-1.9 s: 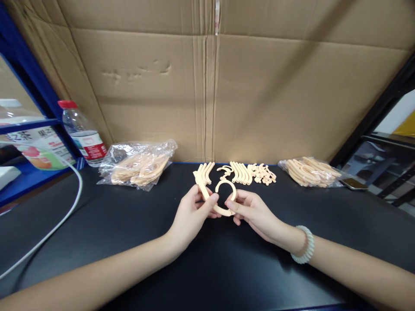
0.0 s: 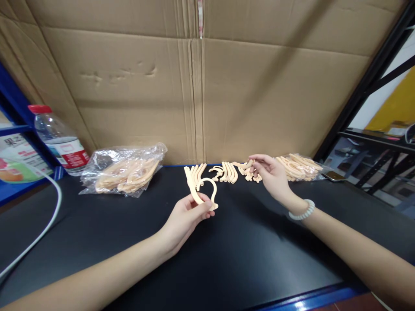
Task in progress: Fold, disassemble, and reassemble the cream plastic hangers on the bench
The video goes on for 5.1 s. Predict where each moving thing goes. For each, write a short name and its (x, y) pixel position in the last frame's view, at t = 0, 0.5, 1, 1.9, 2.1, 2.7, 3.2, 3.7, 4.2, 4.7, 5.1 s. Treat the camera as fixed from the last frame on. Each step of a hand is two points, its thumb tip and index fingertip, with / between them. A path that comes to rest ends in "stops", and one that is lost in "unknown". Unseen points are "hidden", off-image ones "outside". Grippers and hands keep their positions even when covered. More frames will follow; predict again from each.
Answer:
cream plastic hanger: (204, 203) (204, 203) (204, 204) (209, 207) (209, 207) (210, 210) (210, 211) (210, 211) (213, 205) (217, 191) (220, 200)
cream plastic hanger arm: (244, 165) (228, 178) (237, 169) (235, 184) (234, 185) (230, 189) (229, 190) (225, 189) (240, 191) (240, 195) (240, 206)
left hand: (216, 202)/(212, 204) (217, 201)/(211, 203) (219, 204)/(212, 204) (221, 213)/(218, 209) (223, 214)/(218, 212) (222, 217)/(218, 214) (220, 217)/(215, 213) (219, 214)/(214, 212) (217, 204)/(213, 203) (186, 190)/(185, 184) (185, 210)/(182, 209)
right hand: (252, 162)/(248, 159) (241, 176)/(235, 179) (234, 190)/(236, 173) (225, 203)/(221, 199) (225, 204)/(221, 199) (221, 209)/(219, 208) (220, 211)/(220, 207) (217, 212)/(219, 209) (222, 205)/(226, 201) (248, 197)/(251, 192) (253, 208)/(256, 203)

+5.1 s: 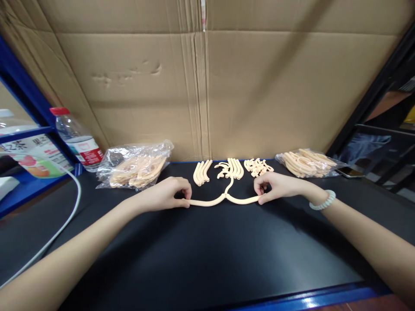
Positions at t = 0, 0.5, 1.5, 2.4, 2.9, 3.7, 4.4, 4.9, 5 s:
cream plastic hanger: (225, 195) (224, 194) (222, 188) stops
left hand: (191, 203)/(188, 203) (191, 203)/(186, 207) (190, 194)/(186, 198) (190, 196)/(186, 194) (190, 196)/(188, 197) (190, 196)/(186, 198) (189, 190)/(184, 196) (188, 187)/(183, 194) (188, 186)/(184, 193)
right hand: (258, 203)/(262, 199) (258, 203)/(262, 199) (252, 196)/(259, 194) (259, 200)/(259, 194) (261, 199)/(261, 195) (261, 199)/(263, 196) (256, 189)/(265, 186) (258, 186)/(264, 185) (257, 185)/(264, 184)

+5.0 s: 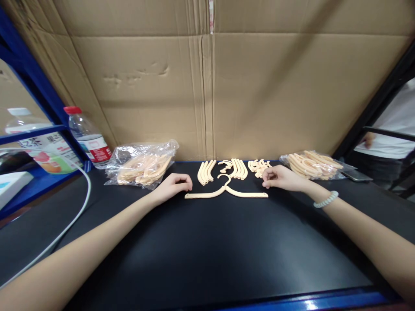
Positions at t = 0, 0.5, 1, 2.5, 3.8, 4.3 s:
cream plastic hanger arm: (199, 174) (199, 174) (199, 174) (196, 174) (191, 171) (216, 197)
cream plastic hanger hook: (226, 163) (226, 163) (226, 163) (231, 158) (249, 178) (250, 182)
left hand: (193, 185)/(189, 191) (191, 179)/(191, 180) (194, 182)/(202, 177) (194, 181)/(201, 182) (193, 173)/(194, 166) (223, 199)/(221, 200)
right hand: (261, 186)/(268, 184) (262, 176)/(266, 175) (259, 173)/(263, 174) (228, 157)/(227, 160) (252, 173)/(246, 177) (244, 190)/(245, 187)

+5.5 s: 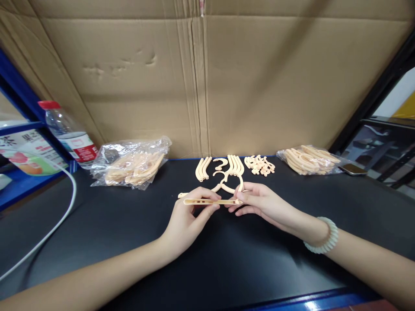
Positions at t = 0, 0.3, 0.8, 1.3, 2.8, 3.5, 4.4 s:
cream plastic hanger arm: (211, 202) (211, 204) (208, 202) (208, 199) (198, 192) (196, 191) (194, 198)
cream plastic hanger hook: (240, 183) (240, 184) (238, 182) (238, 181) (225, 179) (224, 178) (217, 185)
cream plastic hanger arm: (241, 165) (241, 165) (241, 165) (241, 165) (243, 166) (245, 169) (235, 175)
left hand: (217, 204)/(219, 202) (216, 205)/(218, 203) (217, 206)/(220, 205) (220, 202)/(216, 201) (226, 202)/(221, 200) (224, 202)/(222, 197) (228, 209)/(221, 204)
right hand: (234, 194)/(238, 200) (231, 196)/(237, 201) (231, 197)/(236, 201) (230, 200)/(235, 202) (244, 176)/(242, 179) (247, 178)/(244, 182) (236, 198)/(236, 185)

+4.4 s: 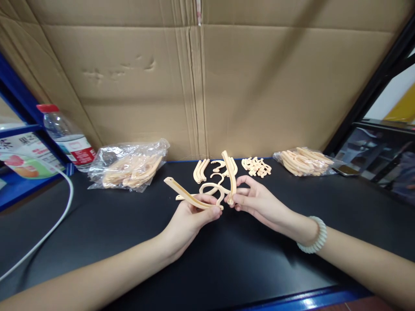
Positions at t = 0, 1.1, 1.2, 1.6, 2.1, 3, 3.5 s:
cream plastic hanger arm: (191, 200) (193, 204) (192, 202) (192, 199) (190, 182) (198, 204) (197, 202)
cream plastic hanger hook: (214, 187) (210, 201) (210, 199) (212, 188) (220, 161) (224, 176) (223, 177)
cream plastic hanger arm: (231, 176) (230, 191) (228, 191) (222, 184) (251, 182) (244, 199) (242, 202)
left hand: (224, 209)/(218, 205) (225, 218)/(221, 214) (225, 218)/(218, 213) (224, 212)/(217, 210) (203, 183)/(201, 181) (181, 201)/(177, 203) (182, 200)/(176, 201)
right hand: (232, 198)/(233, 186) (225, 212)/(223, 210) (223, 213)/(223, 211) (220, 211)/(223, 208) (242, 190)/(246, 187) (249, 200)/(254, 195) (247, 202)/(253, 199)

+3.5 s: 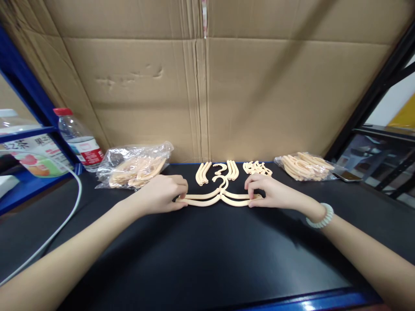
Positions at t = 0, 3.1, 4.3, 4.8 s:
left hand: (185, 201)/(179, 201) (177, 218)/(185, 218) (190, 197)/(194, 198) (188, 196)/(192, 195)
right hand: (248, 204)/(253, 202) (254, 180)/(256, 183) (257, 195)/(255, 196) (253, 195)/(252, 195)

